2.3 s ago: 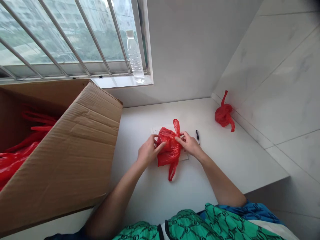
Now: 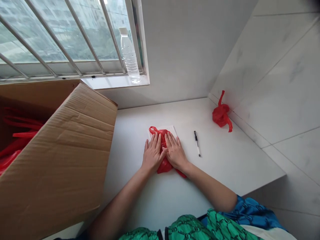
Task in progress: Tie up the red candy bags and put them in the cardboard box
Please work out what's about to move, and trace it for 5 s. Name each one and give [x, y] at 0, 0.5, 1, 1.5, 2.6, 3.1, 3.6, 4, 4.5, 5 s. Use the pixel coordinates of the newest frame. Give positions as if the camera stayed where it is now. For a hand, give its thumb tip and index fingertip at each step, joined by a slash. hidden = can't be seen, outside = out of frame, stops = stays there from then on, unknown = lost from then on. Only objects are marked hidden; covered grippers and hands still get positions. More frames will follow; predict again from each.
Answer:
red plastic candy bag: [163, 152] [163, 152] [163, 152] [163, 152] [167, 149] [162, 144] [164, 147] [164, 149] [163, 154] [163, 154]
left hand: [165, 148]/[161, 135] [166, 148]/[162, 135] [166, 149]/[162, 135] [166, 148]/[161, 135] [172, 148]/[163, 149] [154, 142]/[158, 143] [154, 140]/[160, 142] [159, 140]/[162, 141] [157, 140]/[163, 145] [156, 140]/[160, 145]
right hand: [165, 148]/[165, 135] [165, 149]/[165, 136] [164, 149]/[165, 135] [164, 148]/[165, 135] [177, 139]/[173, 138] [177, 136]/[172, 133] [175, 140]/[170, 137] [177, 138]/[168, 143] [177, 139]/[173, 142] [176, 141]/[177, 149]

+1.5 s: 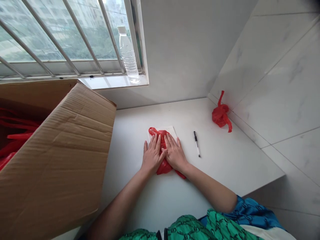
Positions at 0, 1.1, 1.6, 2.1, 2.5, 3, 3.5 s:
red plastic candy bag: [163, 153] [167, 150] [161, 145] [164, 148] [163, 150] [162, 155] [162, 155]
left hand: [166, 149]/[161, 135] [172, 148]/[162, 150] [154, 143]/[158, 144] [154, 140]/[160, 143] [159, 141]/[161, 142] [157, 141]/[163, 146] [155, 141]/[159, 146]
right hand: [164, 149]/[164, 136] [177, 140]/[173, 139] [177, 137]/[171, 134] [175, 141]/[170, 137] [177, 139]/[168, 144] [177, 140]/[173, 143] [176, 142]/[177, 149]

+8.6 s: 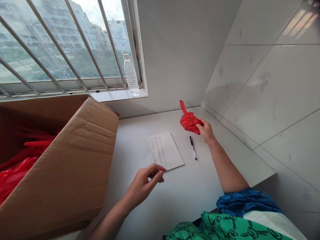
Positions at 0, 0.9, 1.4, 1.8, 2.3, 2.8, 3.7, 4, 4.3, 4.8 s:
left hand: [163, 172]/[166, 174] [157, 151]/[155, 152] [152, 149]/[153, 150] [152, 148]/[152, 150] [151, 151]/[153, 149] [150, 149]/[151, 148] [164, 165]/[164, 147] [165, 164]/[164, 147] [157, 154]/[156, 148] [151, 146]/[152, 148]

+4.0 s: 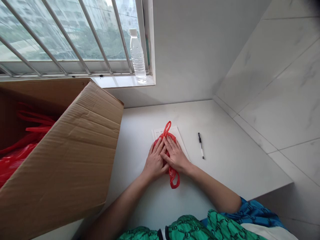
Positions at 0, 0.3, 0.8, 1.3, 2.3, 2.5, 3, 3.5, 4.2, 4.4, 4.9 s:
red plastic candy bag: [166, 151] [166, 153] [168, 149] [169, 152] [170, 145] [173, 147] [175, 152] [175, 150] [177, 151] stops
left hand: [169, 160]/[170, 142] [162, 149]/[161, 142] [156, 140]/[157, 142] [166, 145]/[169, 145] [147, 133]/[148, 132] [154, 144]/[157, 134] [160, 156]/[168, 157] [160, 160]/[154, 150] [165, 150]/[162, 139] [165, 147]/[163, 150] [164, 147]/[162, 155]
right hand: [161, 153]/[162, 138] [172, 145]/[169, 137] [181, 142]/[176, 138] [173, 145]/[171, 146] [195, 132]/[196, 135] [203, 133]/[204, 130] [179, 155]/[178, 147] [184, 152]/[183, 144] [174, 146]/[170, 144] [172, 150]/[168, 139] [171, 143]/[173, 152]

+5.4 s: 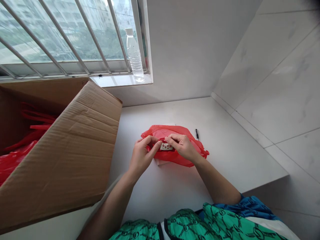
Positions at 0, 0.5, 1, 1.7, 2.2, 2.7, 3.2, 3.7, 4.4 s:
left hand: [161, 142]/[159, 145] [158, 141]/[155, 148] [156, 141]/[155, 142] [157, 143]/[157, 146] [158, 144]/[158, 147] [153, 147]/[155, 141] [151, 151]/[155, 140] [149, 151]/[153, 140] [151, 148]/[153, 139]
right hand: [167, 138]/[168, 147] [170, 136]/[170, 144] [172, 137]/[171, 141] [166, 143]/[165, 138] [167, 141]/[164, 142] [176, 137]/[175, 140] [170, 151]/[164, 150] [171, 149]/[169, 148] [171, 152]/[168, 150]

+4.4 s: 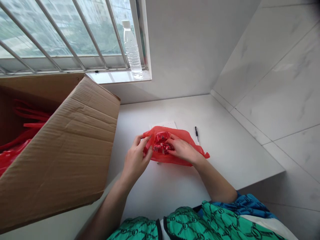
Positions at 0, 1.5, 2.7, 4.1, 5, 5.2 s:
small black and white candy: hidden hidden hidden [161, 142] [158, 150] [158, 150]
left hand: [150, 146]/[152, 137] [152, 143]/[154, 150] [149, 141]/[149, 132] [147, 143]/[152, 136] [147, 143]/[154, 139] [147, 146]/[155, 140]
right hand: [170, 150]/[167, 148] [169, 135]/[170, 140] [164, 142]/[158, 134] [163, 142]/[157, 142] [185, 139]/[179, 139] [183, 140]/[180, 141]

